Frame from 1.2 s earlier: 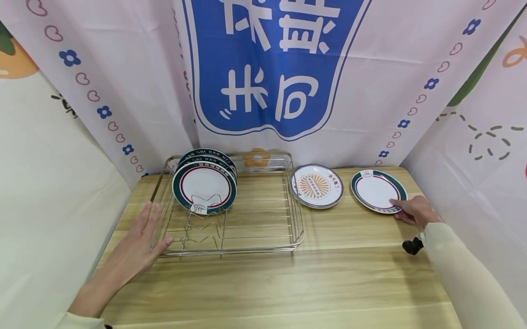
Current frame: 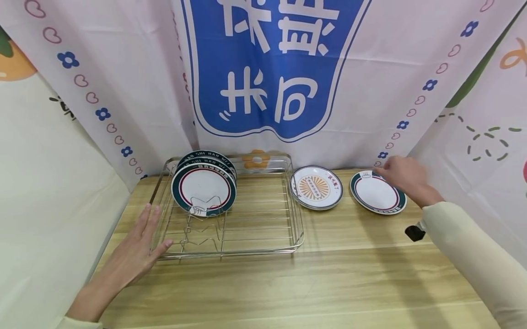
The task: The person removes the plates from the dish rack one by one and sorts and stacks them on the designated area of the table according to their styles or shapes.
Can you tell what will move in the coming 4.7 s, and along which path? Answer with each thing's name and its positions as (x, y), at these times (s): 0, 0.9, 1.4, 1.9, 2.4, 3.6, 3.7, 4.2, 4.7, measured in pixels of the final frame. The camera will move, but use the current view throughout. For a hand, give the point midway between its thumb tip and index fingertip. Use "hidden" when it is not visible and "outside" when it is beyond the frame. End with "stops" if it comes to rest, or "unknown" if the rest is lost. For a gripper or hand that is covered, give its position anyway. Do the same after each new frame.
green-rimmed plate with red ring: (203, 190) (203, 190) (203, 190) (203, 190) (204, 190) (205, 177) (209, 170) (239, 149) (290, 123)
right hand: (372, 175) (274, 143) (228, 154) (213, 170) (214, 181) (219, 170) (222, 163) (254, 145) (307, 126)

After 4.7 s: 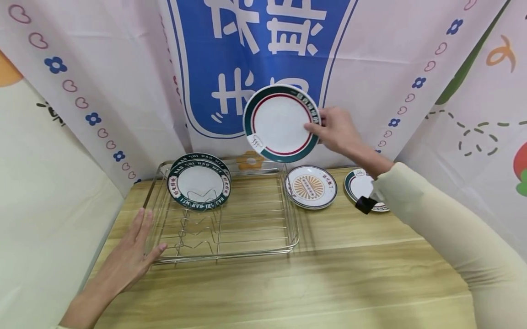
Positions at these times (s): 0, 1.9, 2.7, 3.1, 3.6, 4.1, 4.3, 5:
green-rimmed plate with red ring: (282, 123) (388, 187) (380, 191) (372, 189) stops
right hand: (299, 126) (400, 197) (394, 204) (385, 205) (393, 201) (383, 174) (362, 165) (289, 144)

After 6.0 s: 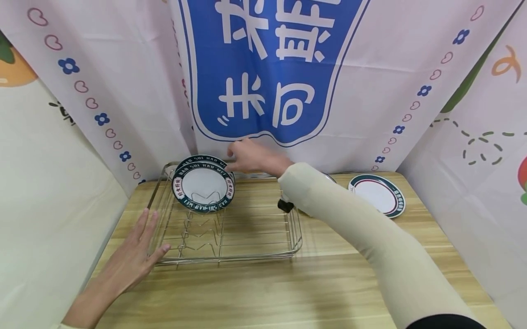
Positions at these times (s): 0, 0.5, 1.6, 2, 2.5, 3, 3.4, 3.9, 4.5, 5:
plate with lettered green rim: (203, 186) (203, 186) (204, 186) (204, 175) (224, 156) (263, 157) (305, 163) (362, 199) (362, 237) (356, 244)
right hand: (221, 164) (213, 174) (210, 177) (214, 168) (235, 149) (279, 156) (320, 164) (380, 200) (375, 237) (368, 244)

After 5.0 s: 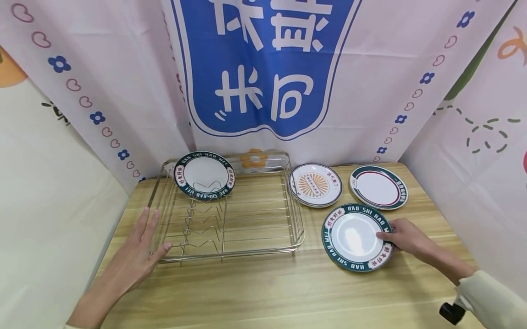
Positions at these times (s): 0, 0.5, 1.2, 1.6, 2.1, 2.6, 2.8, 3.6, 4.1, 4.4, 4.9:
plate with lettered green rim: (358, 238) (350, 242) (342, 244) stops
right hand: (370, 237) (364, 243) (362, 248) (368, 232) (350, 206) (325, 170) (305, 158) (235, 152) (216, 160) (212, 166) (215, 167)

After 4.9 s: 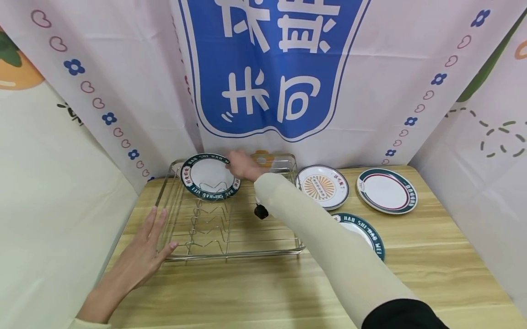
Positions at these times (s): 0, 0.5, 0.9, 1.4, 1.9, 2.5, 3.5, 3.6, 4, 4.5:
plate with lettered green rim: (211, 176) (213, 170) (226, 154) (251, 145) (284, 142) (344, 163) (384, 232) (384, 232) (379, 240) (369, 244)
right hand: (221, 167) (224, 162) (237, 148) (265, 141) (301, 141) (361, 165) (399, 229) (399, 230) (395, 238) (386, 245)

